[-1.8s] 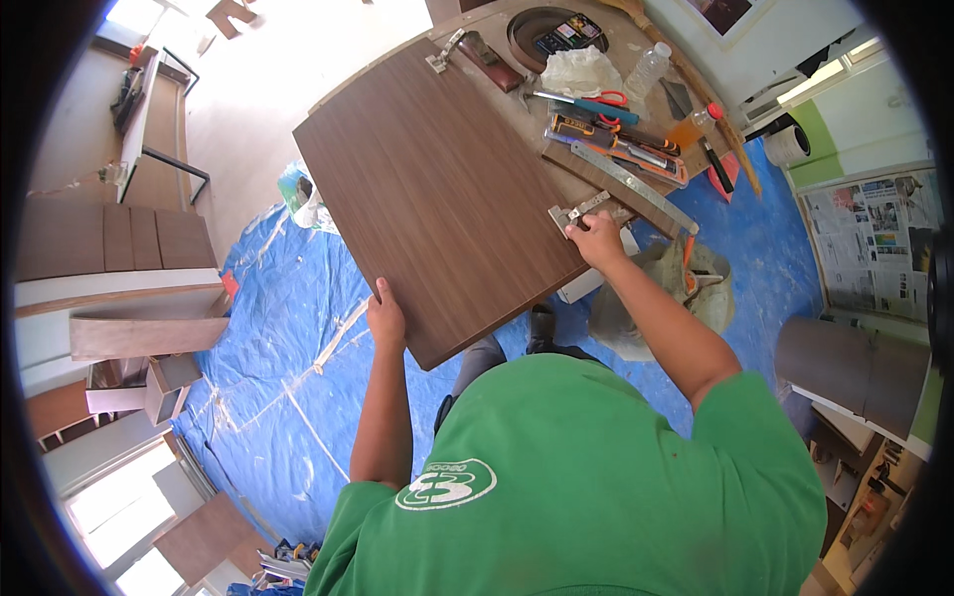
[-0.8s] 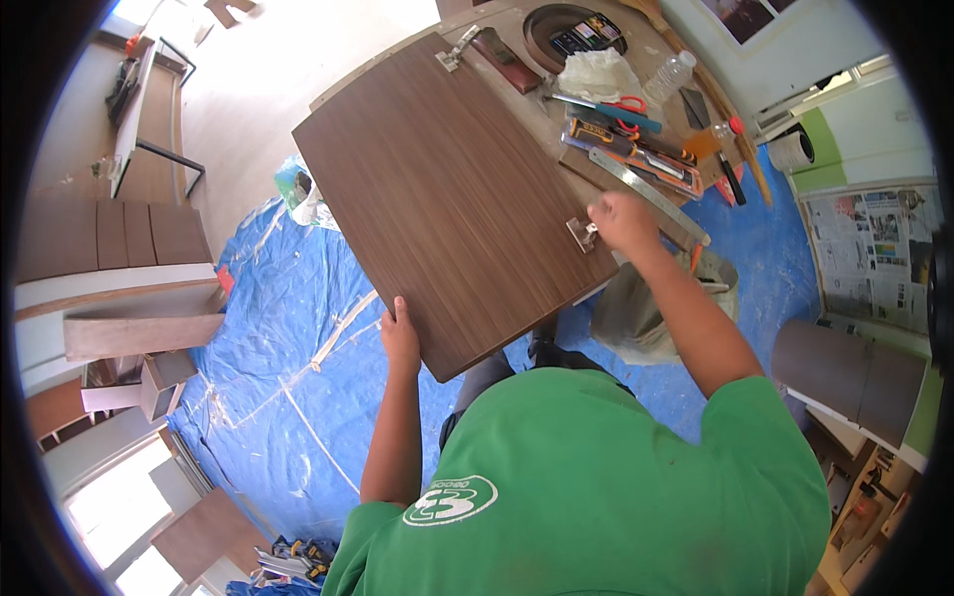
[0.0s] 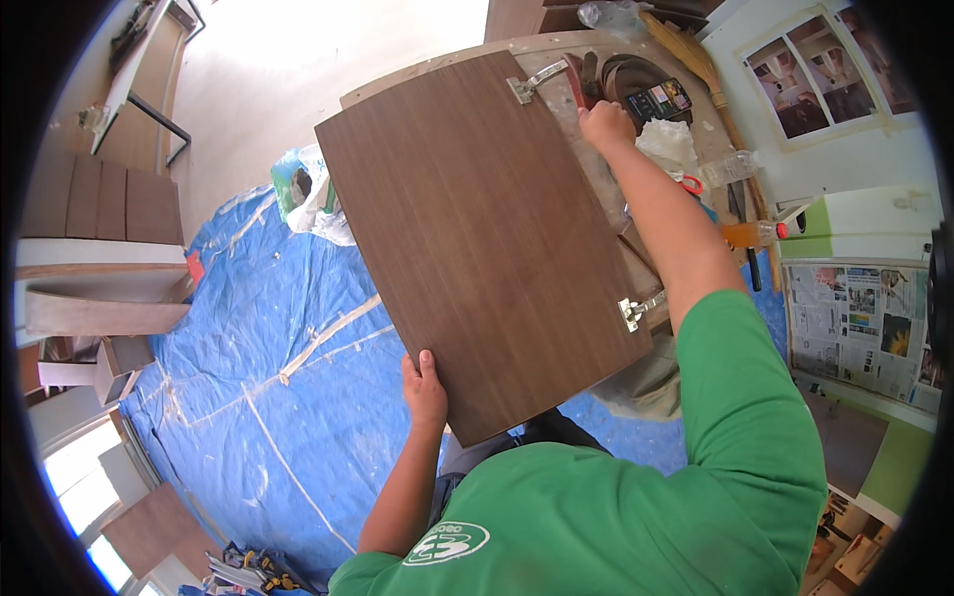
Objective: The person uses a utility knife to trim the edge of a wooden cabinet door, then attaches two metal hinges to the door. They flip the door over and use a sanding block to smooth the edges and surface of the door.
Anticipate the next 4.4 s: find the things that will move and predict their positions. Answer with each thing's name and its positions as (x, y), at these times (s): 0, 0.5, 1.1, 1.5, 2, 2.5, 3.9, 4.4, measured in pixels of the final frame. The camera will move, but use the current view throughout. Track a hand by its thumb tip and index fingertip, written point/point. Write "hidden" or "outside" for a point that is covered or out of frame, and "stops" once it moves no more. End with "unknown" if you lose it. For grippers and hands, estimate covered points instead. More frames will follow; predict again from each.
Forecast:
brown wooden cabinet door: (477, 238) (490, 259) (494, 262) (494, 254) stops
left hand: (423, 351)/(424, 346) (420, 351)/(421, 344) (412, 347)/(413, 340) (356, 403)/(359, 419) (414, 452)/(407, 474) (651, 416)/(661, 396) unknown
right hand: (582, 111)/(601, 113) (607, 118)/(624, 122) (602, 467)/(612, 454) (623, 444)/(625, 443) (627, 452)/(628, 456) (661, 490)/(678, 445) (617, 421)/(618, 416) (674, 357)/(679, 349)

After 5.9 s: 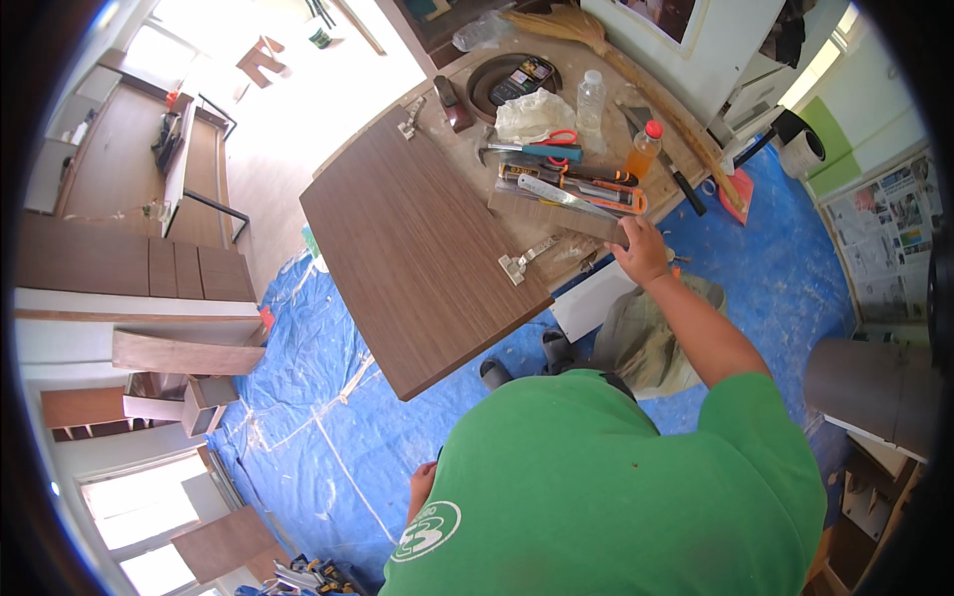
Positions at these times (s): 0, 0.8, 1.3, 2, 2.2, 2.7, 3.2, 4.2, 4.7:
wooden hand plane: (452, 104) (452, 104) (452, 104) (452, 104) (452, 104) (452, 104) (451, 101) (442, 93) (420, 297)
narrow wooden strip: (559, 216) (535, 162) (538, 161) (537, 162) (539, 161) (534, 160) stops
steel ruler: (574, 201) (549, 139) (550, 143) hidden hidden hidden hidden hidden hidden
left hand: (437, 463)/(437, 461) (447, 470)/(446, 469) (446, 460)/(446, 460) (444, 463)/(444, 462) (445, 461)/(445, 460) (443, 454)/(447, 459) (488, 507)/(475, 497) (397, 399)/(385, 388) (398, 321)/(401, 301)
right hand: (610, 243)/(622, 225) (580, 187)/(591, 164) (586, 190)/(597, 167) (586, 187)/(596, 170) (587, 187)/(596, 170) (582, 180)/(590, 166) (466, 118)/(472, 106) (457, 90)/(459, 96) (484, 362)/(479, 289)

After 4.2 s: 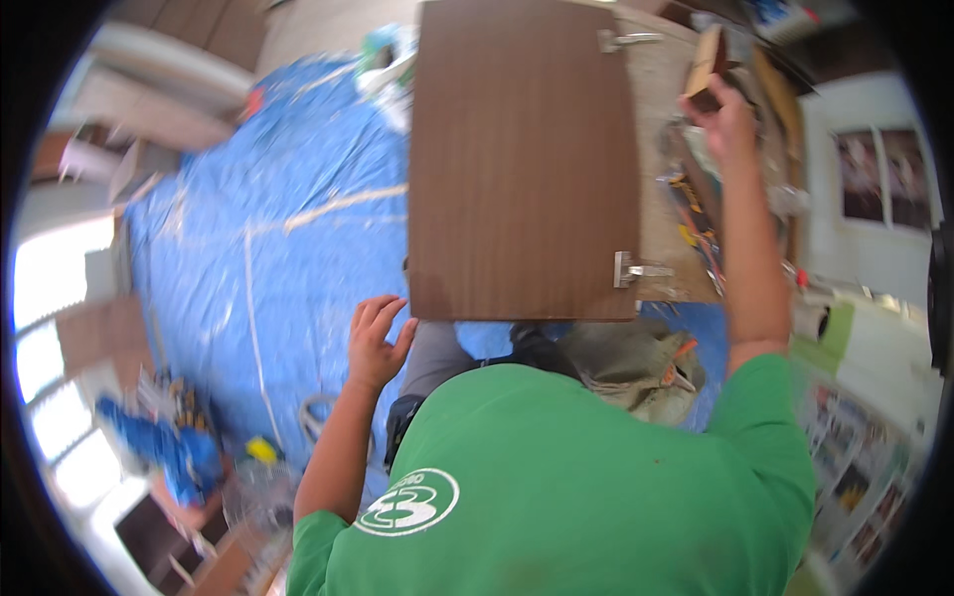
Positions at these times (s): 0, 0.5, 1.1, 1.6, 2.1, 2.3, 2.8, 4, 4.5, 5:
wooden hand plane: (707, 70) (706, 384) (437, 587) (417, 473) (592, 335) (640, 318) (656, 315) (561, 315) (506, 320) (405, 341)
left hand: (411, 321)/(403, 302) (461, 230)/(482, 211) (442, 264)/(479, 246) (458, 272)/(489, 272) (637, 246)/(647, 245) (645, 253)/(655, 255) (649, 259)/(659, 261) (652, 257)/(656, 262) (658, 251)/(661, 257) unknown
right hand: (713, 78)/(700, 78) (664, 437)/(677, 343) (462, 567)/(449, 522) (421, 459)/(425, 435) (570, 335)/(559, 363) (621, 324)/(607, 357) (644, 316)/(637, 353) (581, 323)/(575, 355) (496, 319)/(488, 348) (382, 325)/(383, 348)

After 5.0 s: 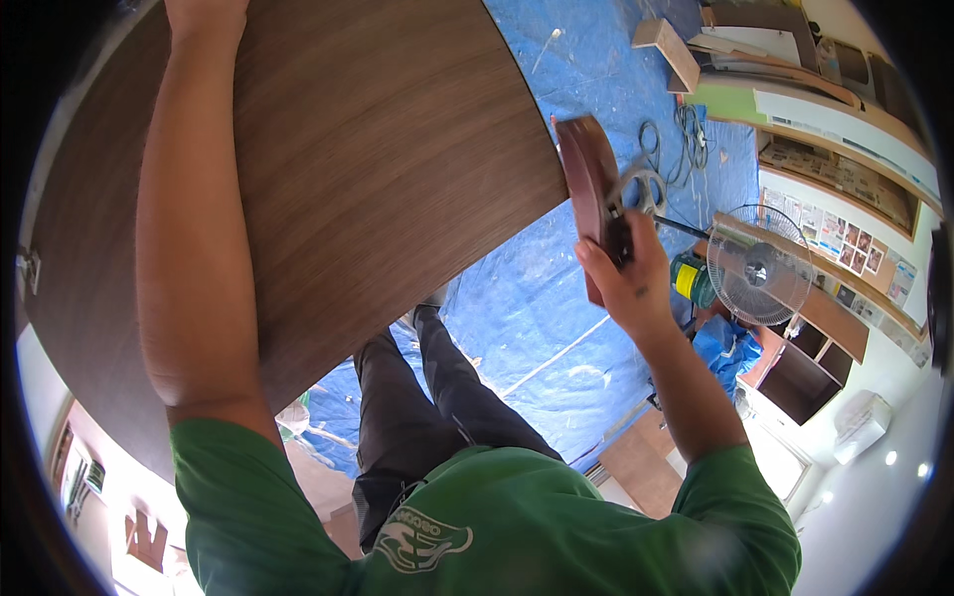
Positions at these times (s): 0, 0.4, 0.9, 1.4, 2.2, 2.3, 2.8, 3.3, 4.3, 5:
wooden hand plane: (596, 201) (642, 219) outside outside outside outside outside outside (516, 39) (579, 162)
right hand: (584, 245)/(610, 227) (641, 247)/(631, 231) outside/(583, 14) outside outside outside outside outside (482, 58)/(555, 57) (560, 204)/(609, 195)

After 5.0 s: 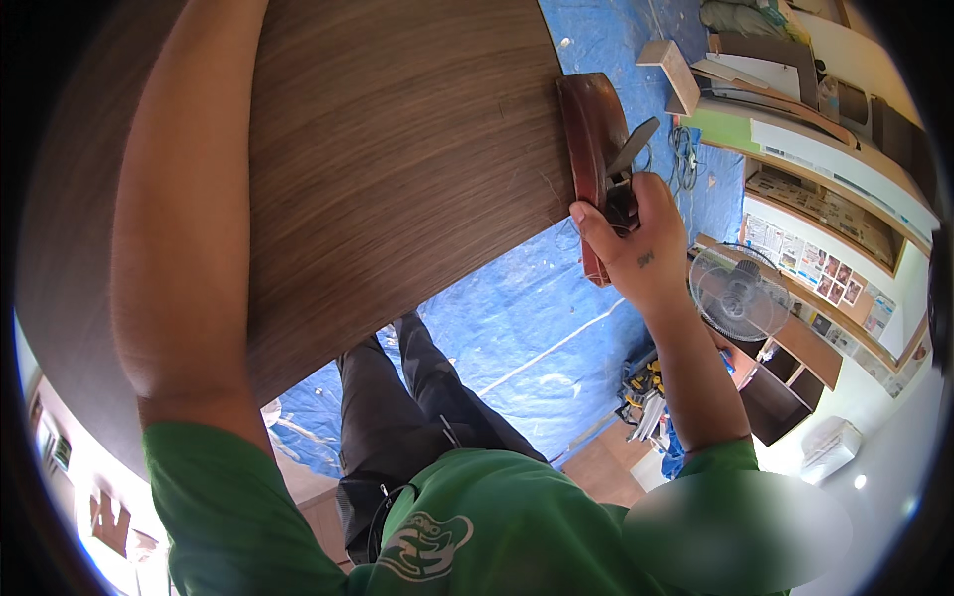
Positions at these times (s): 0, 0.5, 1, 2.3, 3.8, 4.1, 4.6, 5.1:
wooden hand plane: (598, 171) (635, 301) (593, 341) (554, 300) outside outside hidden outside
right hand: (575, 210)/(623, 208) (614, 331)/(628, 317) (617, 339)/(583, 343) (584, 317)/(577, 306) unknown

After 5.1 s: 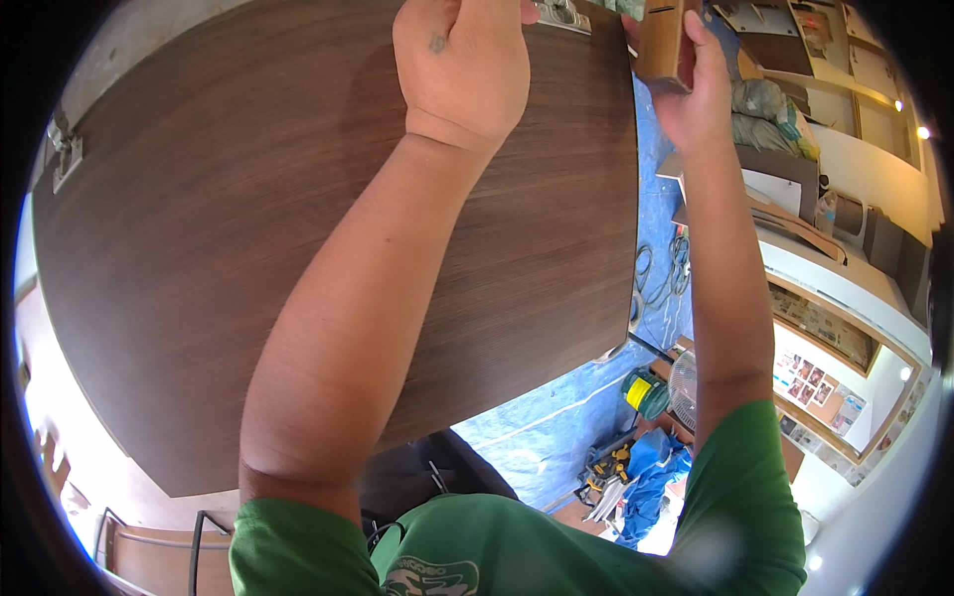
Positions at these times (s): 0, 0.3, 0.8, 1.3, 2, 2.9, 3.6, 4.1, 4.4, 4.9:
wooden hand plane: (665, 33) (722, 38) (708, 31) (694, 19) (701, 28) (711, 85) (698, 21) (692, 17) (702, 55) (691, 104)
left hand: outside outside outside/(550, 16) (571, 64)/(575, 49) (578, 57)/(573, 45) (582, 69)/(580, 47) (562, 63)/(570, 44) (554, 65)/(565, 36) (562, 63)/(565, 37) (556, 58)/(556, 33)
right hand: (703, 18)/(666, 7) (734, 37)/(707, 23) (705, 16)/(694, 11) outside (692, 7)/(676, 11) (681, 62)/(678, 69) (664, 2)/(661, 6) outside/(669, 8) (681, 27)/(674, 36) (716, 85)/(689, 83)

